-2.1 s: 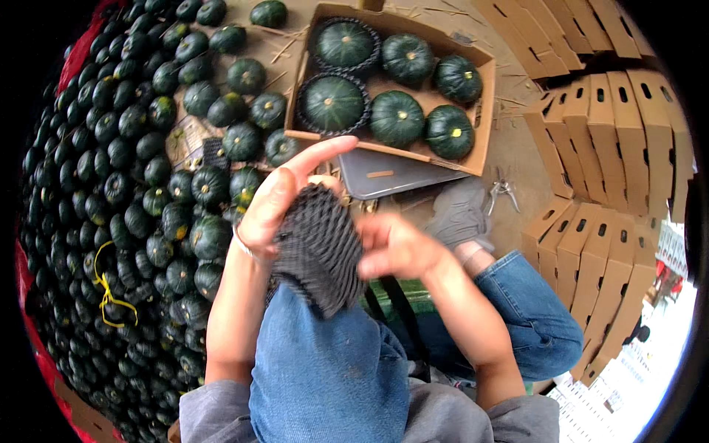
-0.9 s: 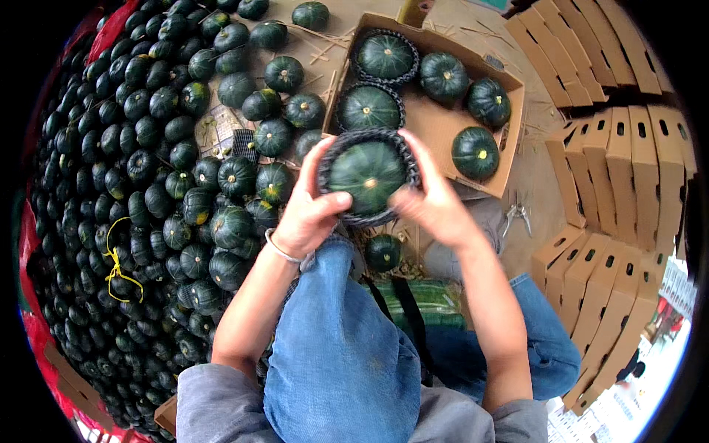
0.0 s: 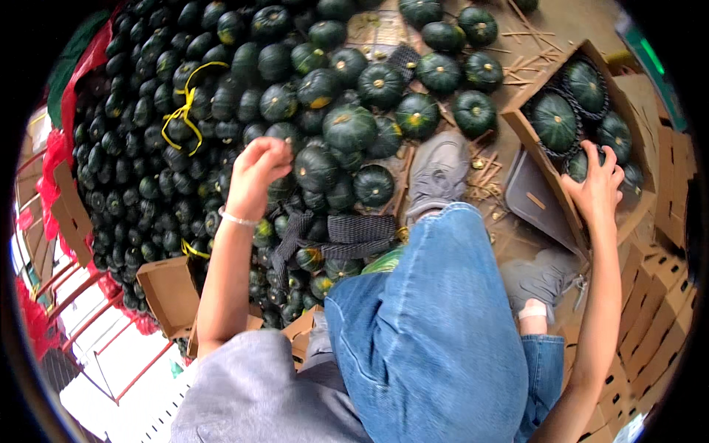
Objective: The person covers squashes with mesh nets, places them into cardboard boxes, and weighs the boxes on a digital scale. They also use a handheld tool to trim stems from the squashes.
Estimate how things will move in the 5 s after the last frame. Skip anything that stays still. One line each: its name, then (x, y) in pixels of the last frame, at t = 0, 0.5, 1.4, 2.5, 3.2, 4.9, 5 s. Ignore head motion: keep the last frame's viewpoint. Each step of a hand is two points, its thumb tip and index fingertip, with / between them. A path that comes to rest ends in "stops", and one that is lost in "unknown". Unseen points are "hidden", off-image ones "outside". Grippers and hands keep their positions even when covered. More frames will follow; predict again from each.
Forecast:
green squash: (614, 136) (614, 136) (614, 136) (558, 174) (533, 175) (505, 175) (507, 177)
black foam mesh net: (361, 229) (365, 191) (540, 182) (549, 166) (521, 174) (499, 171) (492, 165)
left hand: (278, 148)/(284, 145) (355, 197)/(355, 172) (542, 179)/(552, 130) (548, 110)/(562, 114) (527, 182)/(514, 117) (512, 191)/(506, 124) (512, 201)/(503, 123)
right hand: (572, 181)/(586, 145) (497, 200)/(523, 139) (544, 191)/(551, 167) (609, 162)/(602, 173) (521, 223)/(584, 160) (493, 221)/(558, 153) (486, 222)/(551, 150)

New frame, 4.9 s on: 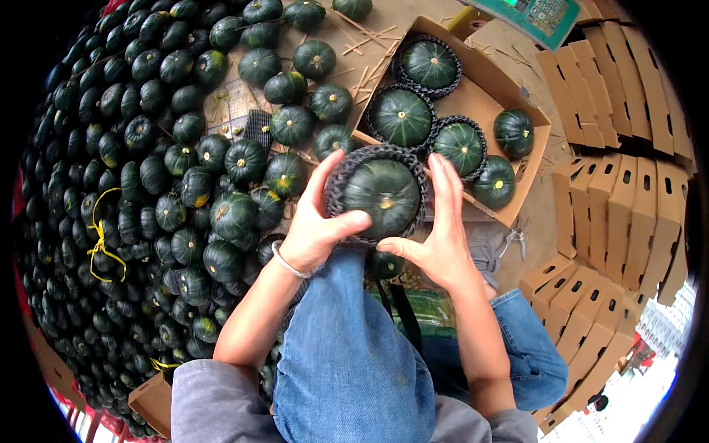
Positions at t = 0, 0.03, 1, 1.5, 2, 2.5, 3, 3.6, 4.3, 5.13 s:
cardboard box of squashes: (452, 120) (452, 120) (452, 120) (452, 120) (452, 120) (452, 120) (452, 120) (452, 120) (452, 120) (427, 135)
green squash: (381, 196) (384, 196) (480, 98) stops
green squash: (493, 181) (493, 181) (493, 181) (493, 181) (493, 181) (501, 187) (443, 222) (416, 212) (501, 178) (501, 174)
black foam mesh net: (377, 194) (369, 191) (479, 99) stops
black foam mesh net: (258, 127) (258, 127) (278, 142) (419, 223) (434, 247) (505, 189) (453, 214) (421, 213) (501, 178) (502, 173)
black foam mesh net: (526, 93) (526, 93) (526, 93) (526, 93) (526, 93) (526, 93) (526, 93) (526, 93) (526, 93) (540, 109)
left hand: (377, 221)/(358, 154) (382, 227)/(356, 154) (276, 152)/(269, 137) (391, 188)/(399, 187) (412, 206)/(430, 165) (497, 180)/(494, 183) (404, 158)/(430, 160) (402, 229)/(382, 152) (454, 180)/(477, 149) (348, 119)/(351, 89)
right hand: (376, 249)/(416, 158) (374, 251)/(405, 161) (418, 135)/(434, 86) (428, 216)/(426, 197) (437, 255)/(437, 230) (511, 172)/(517, 170) (491, 178)/(479, 194) (407, 256)/(445, 167) (480, 197)/(498, 159) (539, 117)/(542, 121)

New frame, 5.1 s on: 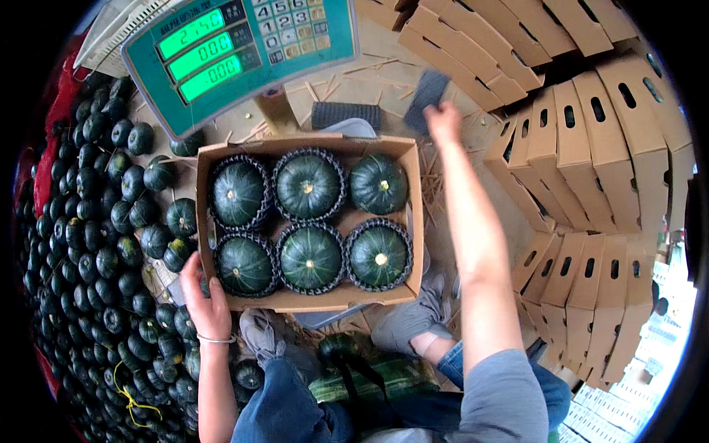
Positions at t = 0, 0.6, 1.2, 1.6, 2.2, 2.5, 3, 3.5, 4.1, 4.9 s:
cardboard box of squashes: (310, 221) (301, 213) (301, 213) (301, 213) (301, 213) (301, 213) (301, 213) (301, 213) (318, 223) (565, 360)
green squash: (378, 184) (378, 184) (378, 184) (378, 184) (304, 301) (288, 334) (279, 343) (393, 181) (384, 185) (384, 185)
black foam mesh net: (427, 100) (304, 340) (291, 334) (355, 307) (302, 298) (281, 323) (264, 338) (378, 180) (384, 185) (384, 185)
left hand: (215, 278)/(201, 253) (310, 327)/(304, 284) (278, 336)/(262, 295) (322, 310)/(326, 280) (261, 259)/(272, 262) (237, 312)/(283, 307) (279, 371)/(230, 305) (215, 294)/(187, 259) (206, 231)/(211, 219) (458, 189)/(444, 192)
right hand: (431, 109)/(440, 109) (316, 311)/(311, 278) (308, 333)/(312, 318) (393, 276)/(381, 259) (338, 281)/(355, 271) (301, 299)/(299, 284) (296, 374)/(257, 333) (368, 226)/(371, 171) (417, 220)/(428, 186) (598, 400)/(589, 382)

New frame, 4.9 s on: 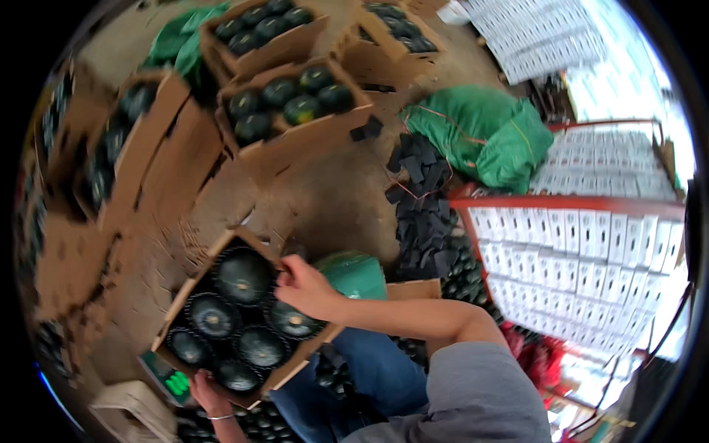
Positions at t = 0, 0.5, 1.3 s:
cardboard box of squashes: (244, 319) (434, 187) (391, 16)
left hand: (199, 371)/(201, 373) (331, 149)/(325, 142) (340, 5)/outside
right hand: (278, 293)/(280, 272) (485, 221)/(481, 217) (430, 34)/(430, 38)

